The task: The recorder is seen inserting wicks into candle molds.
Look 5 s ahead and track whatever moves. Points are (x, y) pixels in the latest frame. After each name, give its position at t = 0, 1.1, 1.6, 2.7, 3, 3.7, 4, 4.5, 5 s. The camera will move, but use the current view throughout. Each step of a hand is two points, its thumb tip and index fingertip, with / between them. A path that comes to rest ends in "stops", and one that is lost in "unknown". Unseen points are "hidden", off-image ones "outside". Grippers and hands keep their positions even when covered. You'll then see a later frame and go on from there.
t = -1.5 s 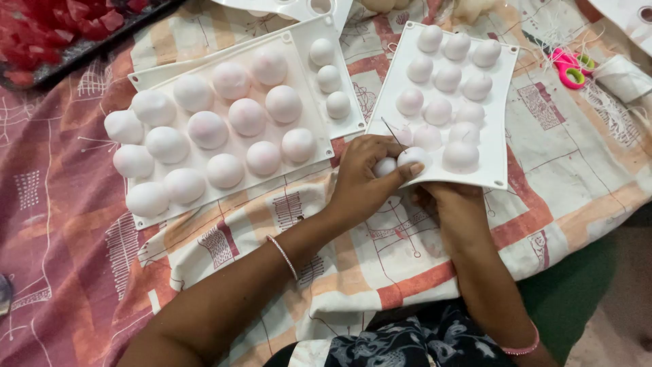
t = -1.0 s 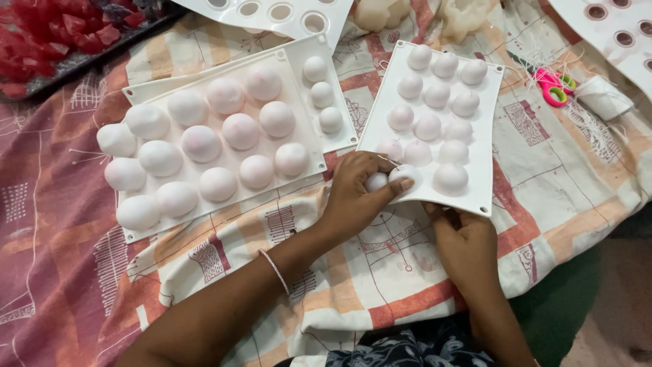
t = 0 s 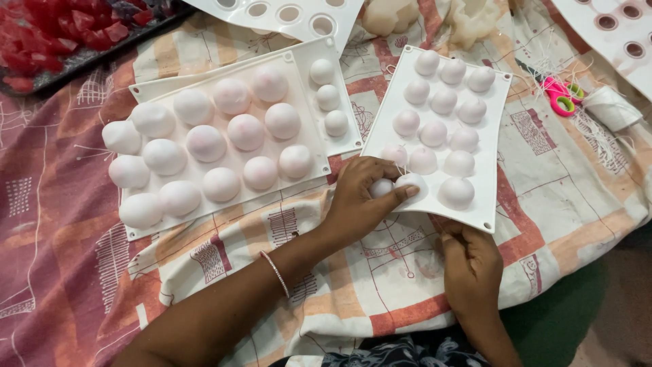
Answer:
short white wick: (401, 170) (397, 187) (399, 188) (394, 194) (392, 196) (393, 197) (393, 196) (392, 196) (407, 208)
left hand: (413, 193)/(399, 181) (394, 177)/(393, 173) (398, 181)/(393, 177) (400, 186)/(394, 180) (401, 188)/(395, 182) (397, 188)/(395, 183) (396, 188)/(395, 183) (391, 188)/(395, 181) (403, 182)/(406, 175)
right hand: (449, 236)/(442, 228) (407, 224)/(405, 213) (408, 226)/(404, 219) (417, 229)/(416, 241) (414, 230)/(418, 244) (420, 231)/(417, 231) (421, 231)/(418, 235) (427, 232)/(423, 238) (473, 227)/(464, 233)

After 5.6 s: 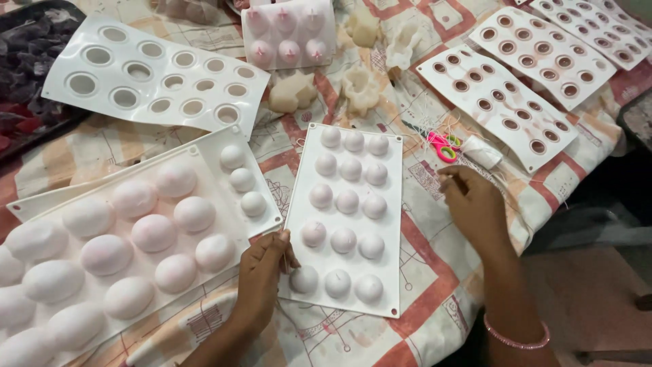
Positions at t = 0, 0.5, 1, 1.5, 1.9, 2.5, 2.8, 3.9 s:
thin metal needle: (284, 255) (288, 249) (289, 248) (288, 253) (295, 254) (306, 256) (306, 247) (304, 220)
short white wick: hidden hidden (424, 134) (425, 155) (339, 242) (323, 256) (328, 249) (333, 252)
left hand: (283, 234)/(292, 258) (292, 234)/(294, 257) (291, 235)/(295, 258) (281, 236)/(295, 255) (293, 239)/(313, 235) (316, 259)/(313, 261) (294, 237)/(305, 255) (304, 230)/(319, 231)
right hand: (447, 181)/(442, 173) (437, 140)/(436, 135) (428, 136)/(430, 129) (435, 161)/(428, 161) (343, 249)/(340, 246) (329, 261)/(326, 260) (332, 255)/(331, 250) (338, 258)/(337, 252)

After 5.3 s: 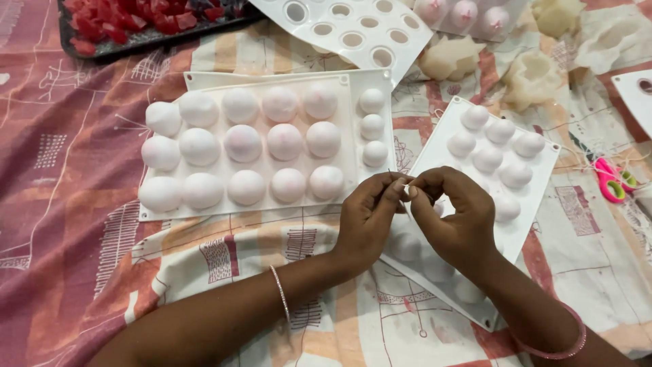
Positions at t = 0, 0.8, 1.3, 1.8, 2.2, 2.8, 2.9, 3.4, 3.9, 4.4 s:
thin metal needle: (393, 178) (413, 198) (408, 197) (404, 193) (405, 195) (408, 199) (409, 209) (436, 192) (435, 215) (418, 228)
short white wick: (406, 189) (418, 190) (412, 194) (407, 190) (408, 190) (409, 188) (405, 187) (457, 156) (470, 179) (436, 205)
left hand: (398, 185)/(411, 181) (416, 203)/(421, 195) (412, 205)/(421, 196) (409, 203)/(418, 197) (411, 205)/(416, 191) (402, 189)/(402, 184) (400, 185)/(398, 185) (406, 186)/(404, 173) (410, 214)/(412, 194) (409, 214)/(410, 196)
right hand: (411, 189)/(416, 183) (421, 194)/(429, 188) (419, 197)/(426, 192) (414, 196)/(420, 190) (413, 195)/(419, 188) (412, 196)/(411, 191) (408, 197)/(405, 190) (447, 166)/(443, 166) (465, 176)/(460, 177) (439, 201)/(435, 203)

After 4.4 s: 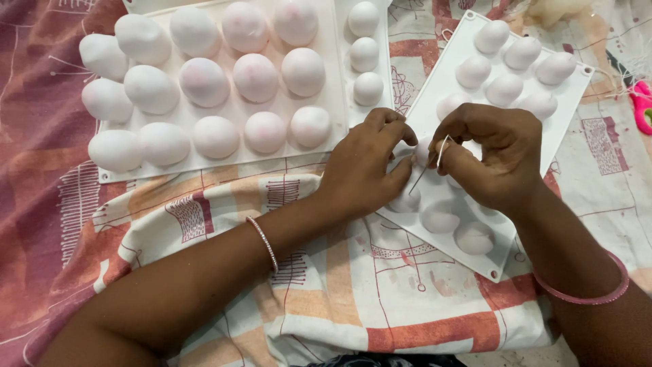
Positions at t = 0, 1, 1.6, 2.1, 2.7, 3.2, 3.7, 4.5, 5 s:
white silicone mold with fifteen small domes: (484, 127) (499, 133) (494, 130) (497, 129) (496, 135) (511, 135) (496, 129) stops
thin metal needle: (420, 178) (422, 174) (423, 174) (417, 174) (411, 183) (421, 175) (436, 180) (444, 168) (449, 162)
short white wick: (442, 150) (438, 151) (439, 151) (433, 151) (417, 166) (427, 151) (447, 171) (490, 127) (474, 147)
left hand: (408, 162)/(411, 140) (418, 217)/(403, 177) (412, 217)/(402, 178) (410, 211)/(403, 180) (411, 210)/(405, 178) (405, 186)/(379, 162) (366, 162)/(376, 137) (405, 204)/(402, 182) (404, 205)/(400, 182)
right hand: (446, 144)/(441, 147) (447, 148)/(444, 149) (449, 147)/(445, 149) (441, 151)/(438, 149) (422, 169)/(419, 166) (432, 161)/(429, 158) (411, 210)/(415, 176) (450, 156)/(426, 138) (480, 144)/(471, 148)

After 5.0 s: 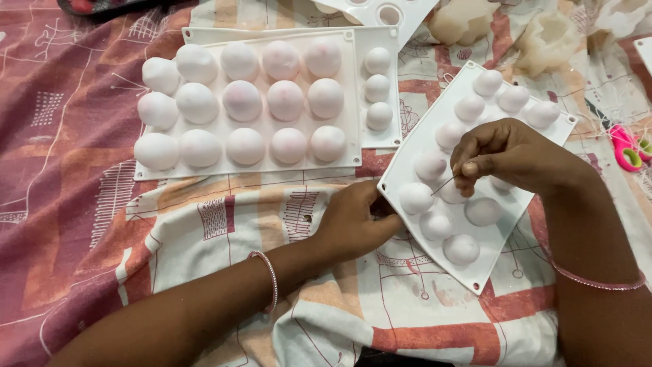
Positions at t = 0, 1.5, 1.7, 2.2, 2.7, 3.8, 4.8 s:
thin metal needle: (443, 186) (430, 190) (428, 192) hidden hidden hidden hidden
short white wick: (464, 173) (456, 186) (444, 194) (441, 195) (419, 200) (415, 191) (414, 191)
left hand: (405, 219)/(401, 202) (401, 216)/(400, 201) (394, 210)/(400, 200) (380, 206)/(388, 196) (368, 207)/(377, 197) (352, 206)/(374, 192) (356, 213)/(369, 200)
right hand: (469, 171)/(461, 174) (459, 173)/(438, 178) (453, 181)/(439, 185) (443, 159)/(425, 171) (437, 126)/(428, 146) (426, 137)/(425, 142) (430, 202)/(417, 177)

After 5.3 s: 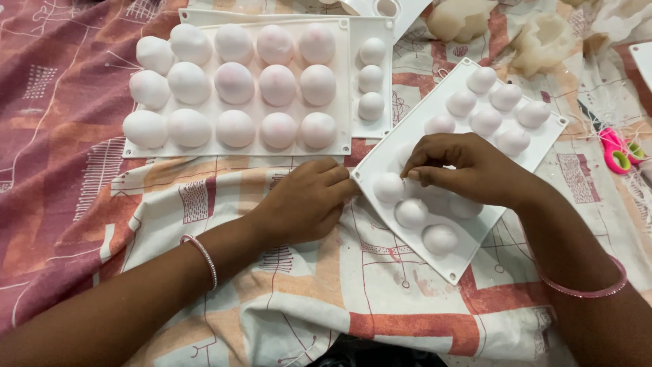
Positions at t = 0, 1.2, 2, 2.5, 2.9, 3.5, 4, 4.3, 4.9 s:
left hand: (340, 206)/(356, 193) (333, 207)/(338, 201) (330, 208)/(328, 203) (326, 210)/(326, 202) (329, 208)/(329, 199) (347, 199)/(351, 193) (336, 208)/(343, 198) (334, 206)/(340, 196) (326, 212)/(347, 190)

